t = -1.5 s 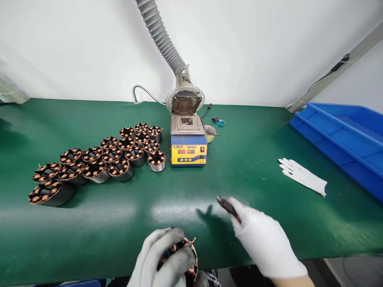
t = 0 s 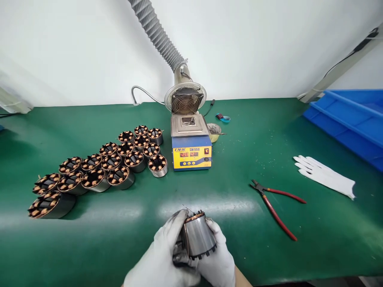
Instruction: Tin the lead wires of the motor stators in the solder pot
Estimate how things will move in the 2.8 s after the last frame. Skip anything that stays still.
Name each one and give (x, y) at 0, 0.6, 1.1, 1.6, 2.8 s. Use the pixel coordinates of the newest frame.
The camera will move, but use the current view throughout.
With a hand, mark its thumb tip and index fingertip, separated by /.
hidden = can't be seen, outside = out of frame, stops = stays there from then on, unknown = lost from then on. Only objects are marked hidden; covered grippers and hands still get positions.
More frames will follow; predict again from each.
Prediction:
copper-wound motor stator: (198, 235) (199, 236) (193, 248) (186, 241) (188, 240)
left hand: (186, 259)/(182, 209) (194, 270)/(193, 212) (184, 219)/(180, 211) (184, 205)/(186, 205) (185, 213)/(179, 216)

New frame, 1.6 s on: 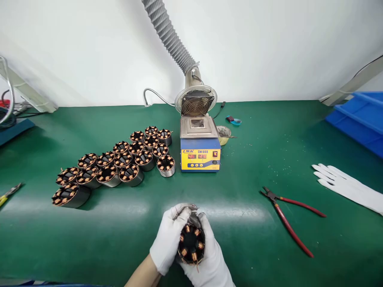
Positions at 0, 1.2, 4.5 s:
copper-wound motor stator: (191, 243) (193, 242) (206, 114)
left hand: (191, 207)/(193, 206) (191, 214)/(186, 217) unknown
right hand: (179, 250)/(197, 214) (183, 250)/(203, 209) (197, 110)/(199, 108)

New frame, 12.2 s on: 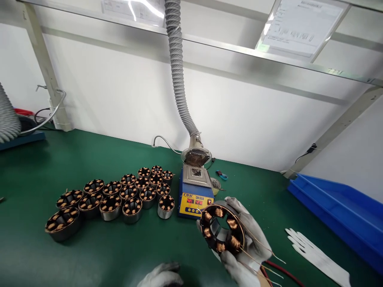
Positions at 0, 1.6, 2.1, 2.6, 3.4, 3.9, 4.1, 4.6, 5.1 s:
copper-wound motor stator: (63, 224) (63, 224) (65, 222) (135, 286) outside outside outside outside outside

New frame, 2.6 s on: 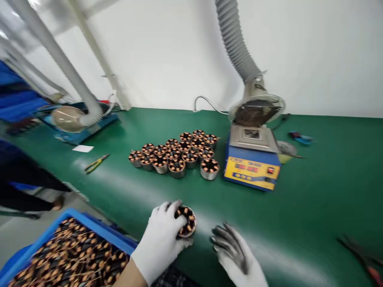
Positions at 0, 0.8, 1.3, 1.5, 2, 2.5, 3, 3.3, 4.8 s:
red-handled cutting pliers: (366, 258) (366, 258) (366, 258) (366, 258) (366, 258) (366, 258) outside outside outside
copper-wound motor stator: (184, 222) (229, 258) (228, 258) (223, 259) (225, 259) (222, 259) (221, 258) (237, 260) (244, 258)
left hand: (186, 240)/(186, 222) (232, 263)/(234, 254) (230, 261)/(232, 257) (230, 257)/(228, 257) (231, 257)/(231, 252) (230, 257)/(229, 255) (223, 265)/(230, 255) (236, 282)/(241, 251) (237, 254)/(234, 227)

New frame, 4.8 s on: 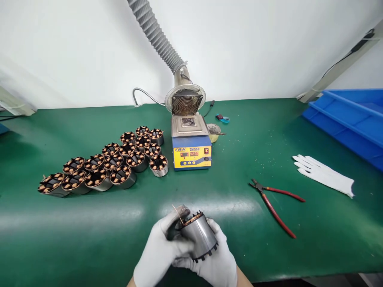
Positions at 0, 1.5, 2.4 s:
copper-wound motor stator: (199, 236) (186, 244) (185, 243)
left hand: (191, 238)/(187, 213) (168, 200)/(168, 208) (180, 211)/(178, 210)
right hand: (207, 216)/(181, 225) (178, 252)/(187, 220) (178, 249)/(196, 209)

